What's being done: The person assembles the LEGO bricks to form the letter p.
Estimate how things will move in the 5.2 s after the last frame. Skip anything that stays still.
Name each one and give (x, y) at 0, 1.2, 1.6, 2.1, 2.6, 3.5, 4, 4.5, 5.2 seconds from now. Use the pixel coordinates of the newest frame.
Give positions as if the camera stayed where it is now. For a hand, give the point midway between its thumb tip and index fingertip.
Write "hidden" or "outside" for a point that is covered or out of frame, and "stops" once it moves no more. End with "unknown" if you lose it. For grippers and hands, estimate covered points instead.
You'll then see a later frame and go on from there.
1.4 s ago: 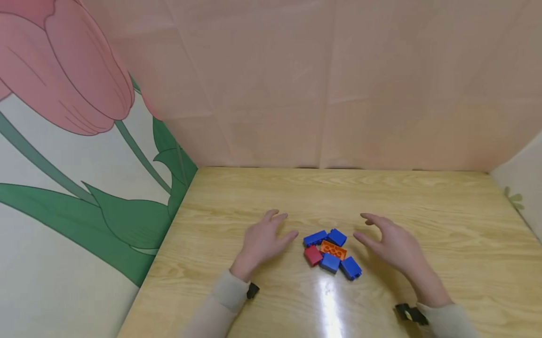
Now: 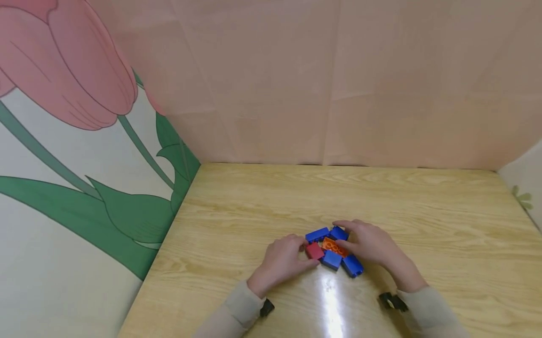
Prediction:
red square brick: (314, 252) (305, 224) (311, 212) (323, 206) (325, 210) (325, 215) stops
blue square brick: (339, 234) (348, 227) (355, 224) (358, 222) (358, 221) (357, 221) (358, 218) (356, 214) (343, 208)
left hand: (323, 259) (314, 229) (321, 216) (333, 208) (335, 213) (335, 214) (337, 215) stops
right hand: (345, 233) (358, 226) (365, 223) (368, 221) (368, 220) (367, 218) (369, 215) (368, 212) (355, 206)

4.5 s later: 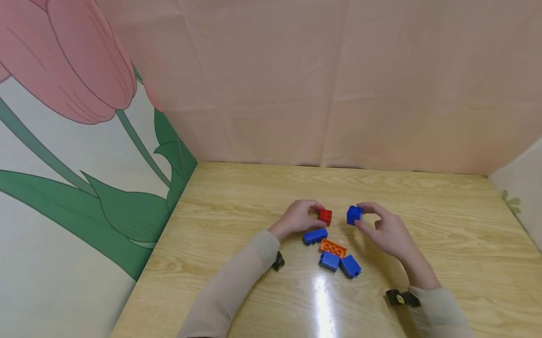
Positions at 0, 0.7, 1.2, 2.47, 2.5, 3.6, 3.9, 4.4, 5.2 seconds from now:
blue square brick: (355, 215) (341, 209) (331, 209) stops
right hand: (366, 213) (353, 208) (343, 208) (339, 208) (338, 208) (342, 208) (344, 214) (338, 226) (333, 234)

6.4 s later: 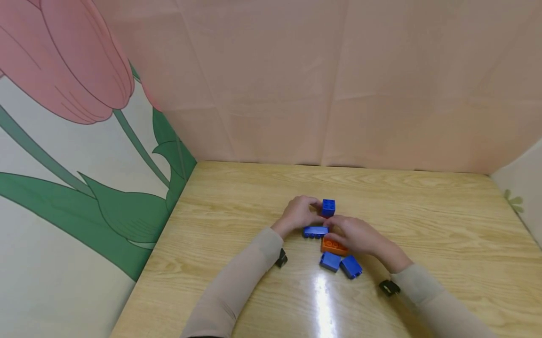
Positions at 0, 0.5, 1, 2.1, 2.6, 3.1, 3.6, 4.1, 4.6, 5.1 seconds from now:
long blue brick: (316, 232) (317, 231) (330, 232) (356, 226) stops
right hand: (335, 232) (339, 234) (351, 233) (378, 227) (375, 221) (372, 231) (375, 231) (377, 231) (377, 227) (376, 225)

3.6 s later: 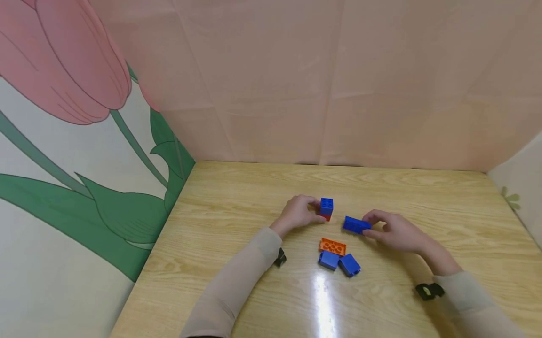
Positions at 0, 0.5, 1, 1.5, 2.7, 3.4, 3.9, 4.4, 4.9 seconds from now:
long blue brick: (357, 225) (358, 228) (357, 226) (357, 226) (357, 217) (344, 198) (336, 200) stops
right hand: (373, 229) (375, 229) (375, 225) (374, 223) (367, 217) (356, 199) (348, 201) stops

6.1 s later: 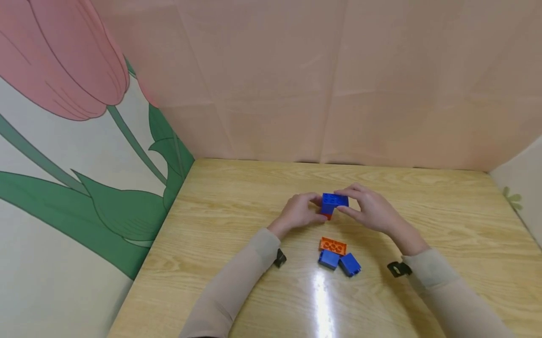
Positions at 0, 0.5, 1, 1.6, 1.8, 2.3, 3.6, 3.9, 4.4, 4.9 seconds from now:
blue square brick: (329, 259) (329, 259) (329, 259) (329, 259) (329, 259) (328, 259) (331, 234) (333, 225) (336, 204) (337, 193)
right hand: (346, 201) (358, 202) (361, 223) (336, 258) (333, 260) (333, 262) (340, 236) (343, 227) (348, 206) (348, 195)

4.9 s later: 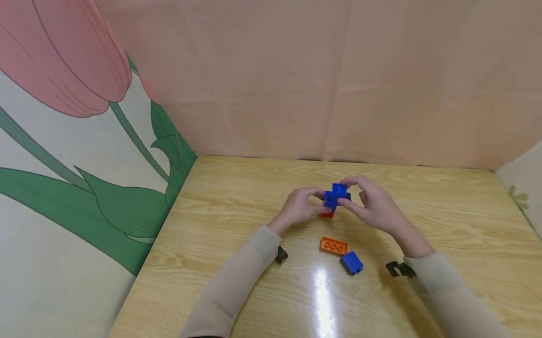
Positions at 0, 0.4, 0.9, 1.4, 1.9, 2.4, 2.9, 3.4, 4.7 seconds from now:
right hand: (351, 194) (348, 190) (346, 189) (346, 188) (345, 188) (345, 189) (346, 188) (359, 199) (362, 266)

